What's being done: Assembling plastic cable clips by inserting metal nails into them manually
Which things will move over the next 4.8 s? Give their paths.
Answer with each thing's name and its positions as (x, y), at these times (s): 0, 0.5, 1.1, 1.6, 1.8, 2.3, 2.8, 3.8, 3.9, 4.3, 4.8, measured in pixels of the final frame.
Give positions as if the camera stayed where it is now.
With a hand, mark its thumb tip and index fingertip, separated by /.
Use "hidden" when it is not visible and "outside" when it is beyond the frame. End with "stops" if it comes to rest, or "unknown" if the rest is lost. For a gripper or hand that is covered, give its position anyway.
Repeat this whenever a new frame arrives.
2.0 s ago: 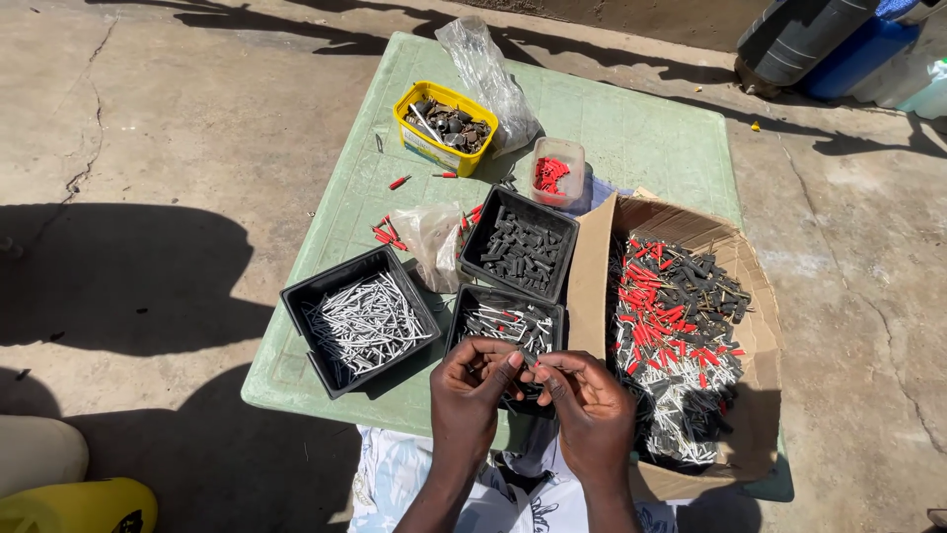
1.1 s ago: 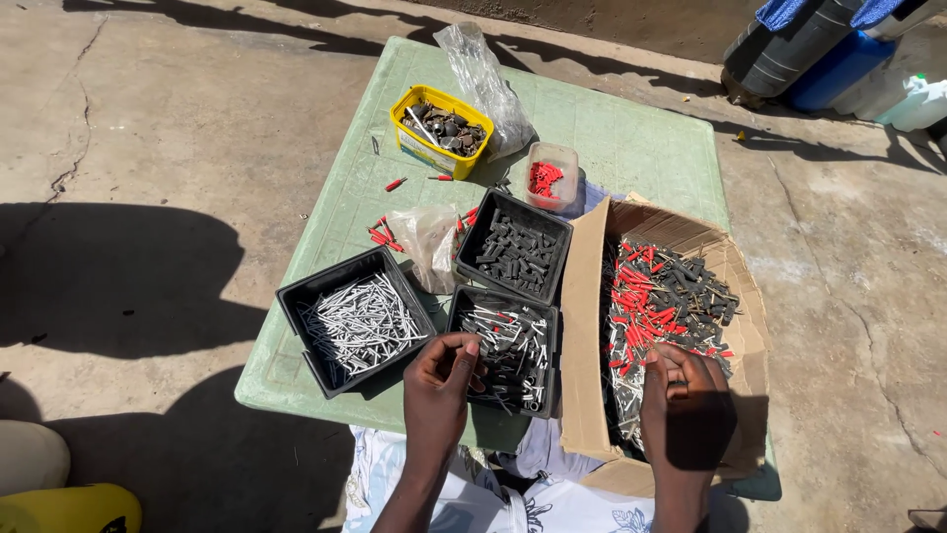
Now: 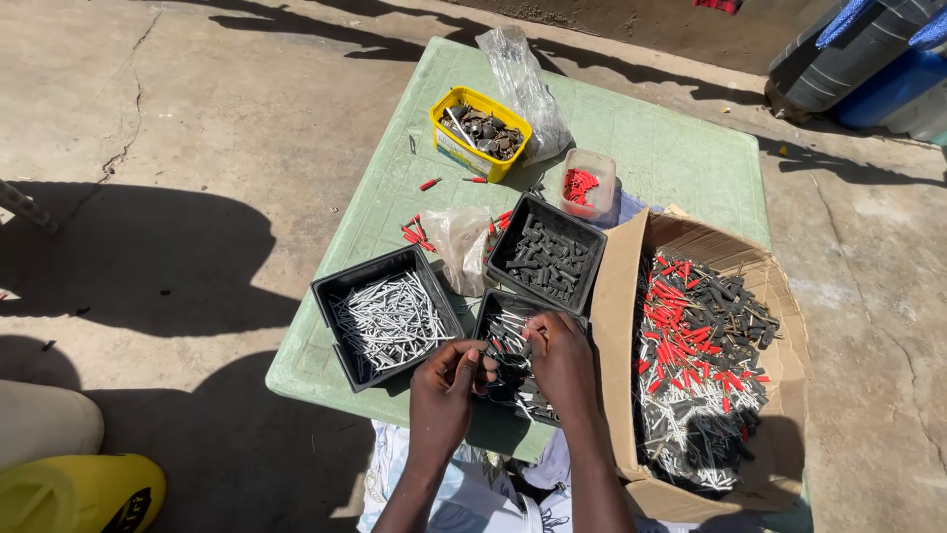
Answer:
thin white pins: hidden (544, 347) (579, 376) (593, 391) (591, 397) (682, 382) hidden hidden hidden hidden hidden
red plastic tip: hidden hidden (535, 370) (546, 391) (536, 391) (514, 391) (495, 391) hidden hidden hidden hidden
left hand: (474, 348)/(490, 348) (529, 366)/(536, 355) (507, 365)/(520, 361) (554, 395)/(564, 381) (552, 390)/(559, 396) (466, 356)/(473, 363) (486, 377)/(503, 396) (515, 393)/(511, 356) (529, 363)/(519, 340) (531, 273)/(538, 239) (465, 377)/(481, 372)
right hand: (535, 336)/(529, 334) (558, 333)/(555, 330) (574, 373)/(569, 372) (584, 389)/(579, 386) (580, 394)/(575, 391) (695, 382)/(691, 375) (534, 342)/(520, 335) (675, 403)/(668, 395) (663, 404)/(657, 398) (631, 405)/(619, 400) (516, 340)/(514, 318)

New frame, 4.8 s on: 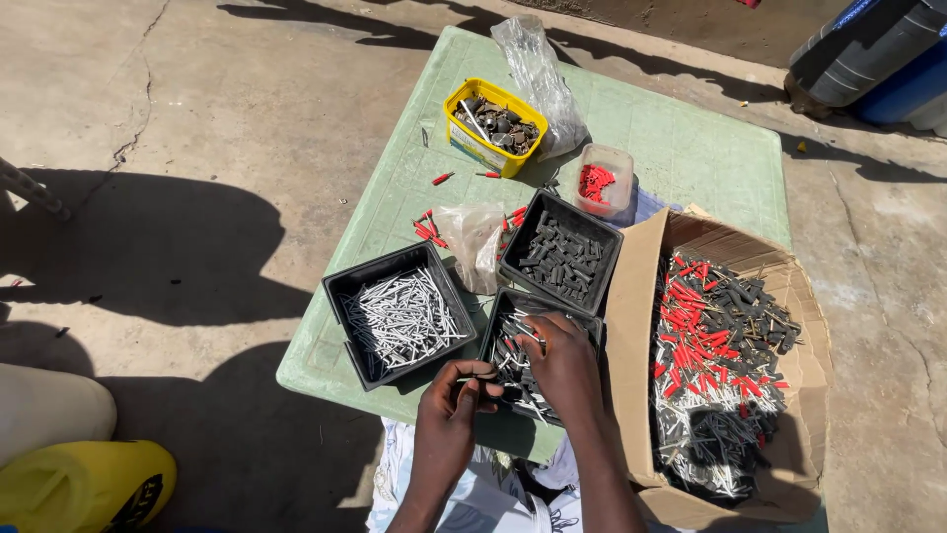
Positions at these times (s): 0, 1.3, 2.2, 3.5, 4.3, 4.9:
thin white pins: hidden hidden hidden (558, 378) (569, 392) (583, 413)
left hand: (474, 378)/(490, 372) (533, 343)/(545, 341) (521, 333)/(541, 339) (556, 358)/(562, 373) (555, 353)/(567, 377) (517, 324)/(532, 341)
right hand: (526, 340)/(524, 318) (564, 337)/(561, 325) (576, 332)/(577, 324) (560, 385)/(555, 422) (576, 409)/(577, 446) (613, 456)/(618, 503)

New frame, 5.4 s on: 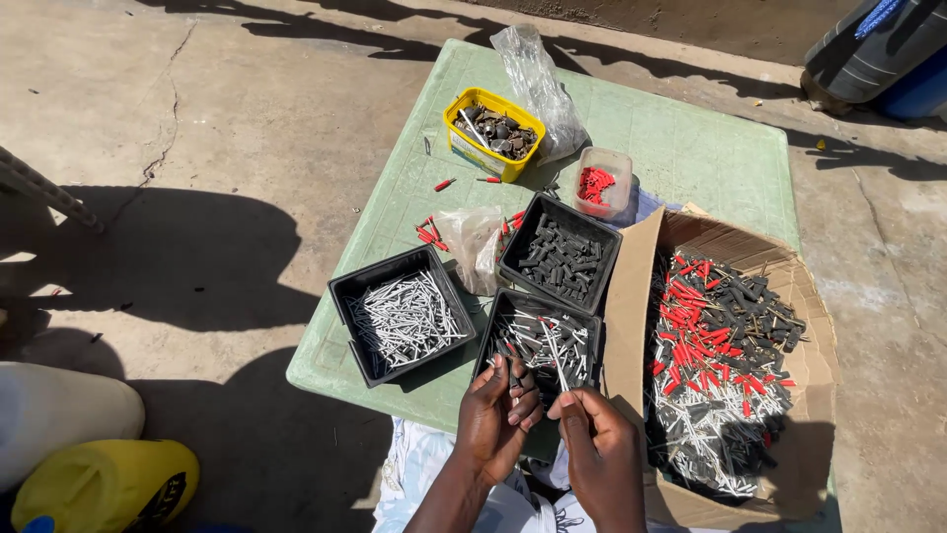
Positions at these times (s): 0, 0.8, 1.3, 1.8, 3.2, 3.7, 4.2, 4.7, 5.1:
black plastic sleeves: (516, 385) (546, 386) (542, 389) (568, 392) (539, 396) (547, 399) (516, 409) (509, 409) (525, 279)
red plastic tip: hidden hidden hidden hidden hidden (573, 391) (590, 405) hidden hidden
left hand: (502, 355)/(516, 376) (540, 371)/(563, 367) (526, 370)/(544, 381) (556, 410)/(559, 401) (526, 410)/(518, 385) (525, 415)/(530, 413) (490, 417)/(515, 401) (490, 401)/(509, 405) (525, 277)/(537, 271)
right hand: (565, 398)/(553, 425) (546, 396)/(546, 377) (569, 401)/(563, 391) (568, 401)/(574, 383) (540, 407)/(544, 388) (568, 397)/(570, 381) (594, 410)/(577, 385) (667, 406)/(703, 379) (666, 425)/(666, 405)

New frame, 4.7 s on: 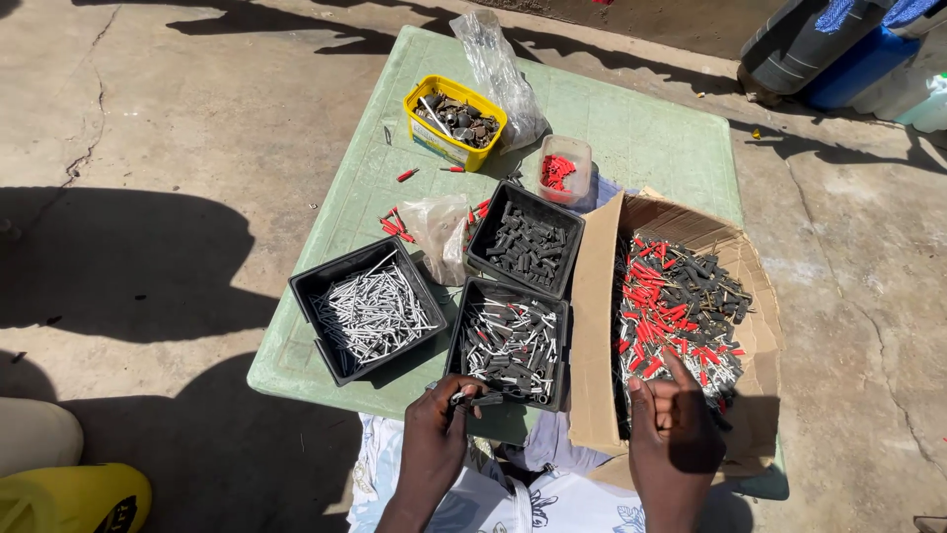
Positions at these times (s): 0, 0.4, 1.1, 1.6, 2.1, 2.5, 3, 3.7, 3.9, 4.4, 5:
black plastic sleeves: (485, 398) (494, 268) hidden hidden hidden hidden hidden hidden hidden hidden hidden
thin white pins: hidden hidden (496, 339) (512, 383) (560, 403) (620, 406) hidden hidden hidden hidden hidden
black plastic sleeve: hidden hidden hidden hidden hidden (540, 401) (537, 398) (532, 395) (533, 397) (520, 376) (509, 383)
left hand: (466, 392)/(485, 394) (494, 266)/(505, 260) (509, 344)/(515, 359) (487, 340)/(505, 355) (537, 384)/(556, 360) (527, 409)/(557, 389) (501, 400)/(498, 419) (531, 397)/(531, 397) (527, 392)/(528, 393) (517, 379)/(515, 372) (499, 381)/(488, 369)
right hand: (636, 383)/(668, 354) (636, 400)/(636, 382) (537, 395)/(528, 386) (530, 410)/(516, 426) (587, 410)/(579, 394) (638, 403)/(626, 410) (471, 316)/(456, 296) (540, 391)/(537, 387) (542, 396)/(539, 383) (532, 394)/(530, 378) (511, 406)/(513, 392)

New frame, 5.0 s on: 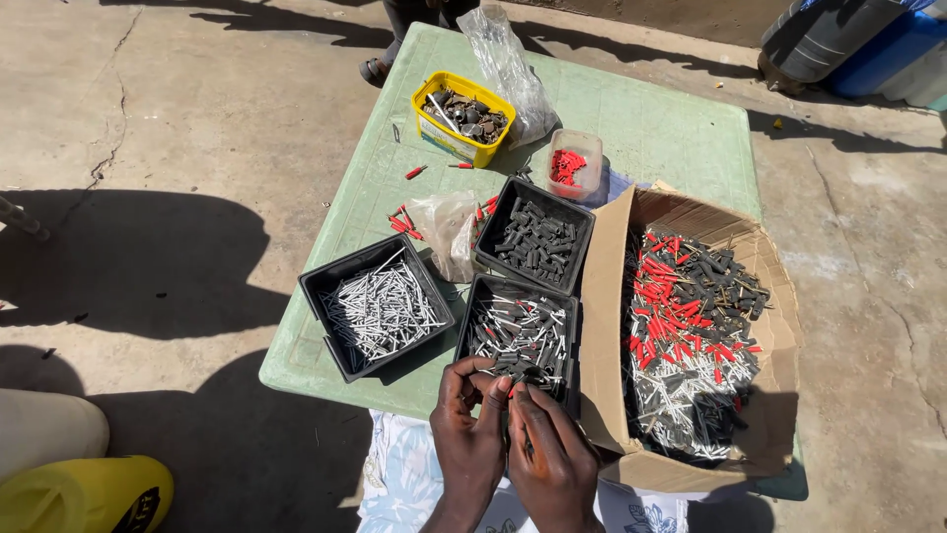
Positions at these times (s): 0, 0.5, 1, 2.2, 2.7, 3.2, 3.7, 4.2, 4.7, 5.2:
thin white pins: hidden hidden hidden hidden hidden hidden (573, 386) (563, 415) (603, 409) (436, 285)
black plastic sleeve: hidden hidden hidden hidden hidden hidden hidden (565, 382) (524, 359) (517, 373)
left hand: (504, 378)/(492, 367) (516, 382)/(506, 375) (513, 381)/(501, 380) (505, 298)/(510, 258) (495, 344)/(506, 339) (525, 386)/(532, 365) (541, 390)/(568, 373) (552, 375)/(562, 379) (513, 356)/(506, 355) (513, 400)/(508, 397)
right hand: (515, 404)/(517, 390) (525, 407)/(520, 400) (515, 418)/(512, 411) (651, 408)/(649, 398) (658, 426)/(656, 415) (660, 430)/(655, 417) (569, 406)/(578, 364) (574, 395)/(563, 388) (614, 407)/(609, 397) (447, 296)/(438, 283)

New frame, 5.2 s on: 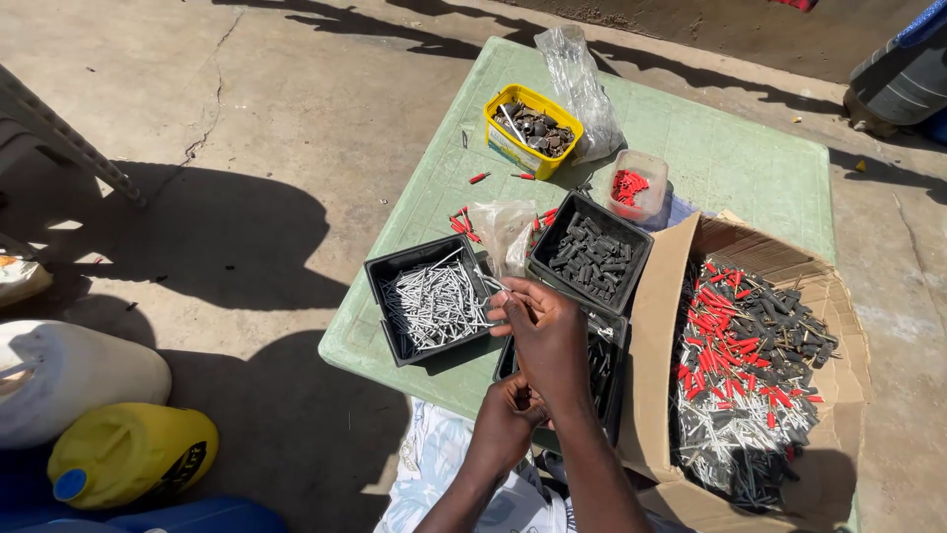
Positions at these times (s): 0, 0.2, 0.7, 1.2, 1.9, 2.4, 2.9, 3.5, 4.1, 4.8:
black plastic sleeve: (564, 380) (561, 385) (553, 398) (581, 364) hidden hidden hidden hidden hidden hidden
thin white pin: hidden hidden hidden hidden hidden hidden hidden (605, 372) (622, 391) hidden
left hand: (554, 407)/(549, 404) (542, 401)/(543, 389) (547, 387)/(549, 391) (571, 353)/(571, 364) (575, 340)/(580, 325) (587, 330)/(596, 317) (563, 341)/(586, 321) (597, 354)/(589, 382) (571, 340)/(566, 362) (556, 361)/(569, 369)
right hand: (505, 295)/(497, 283) (492, 301)/(480, 294) (598, 409)/(588, 394) (607, 417)/(603, 393) (697, 422)/(689, 407) (679, 418)/(672, 404) (672, 418)/(663, 405) (614, 387)/(605, 366) (640, 403)/(641, 400) (522, 328)/(525, 306)

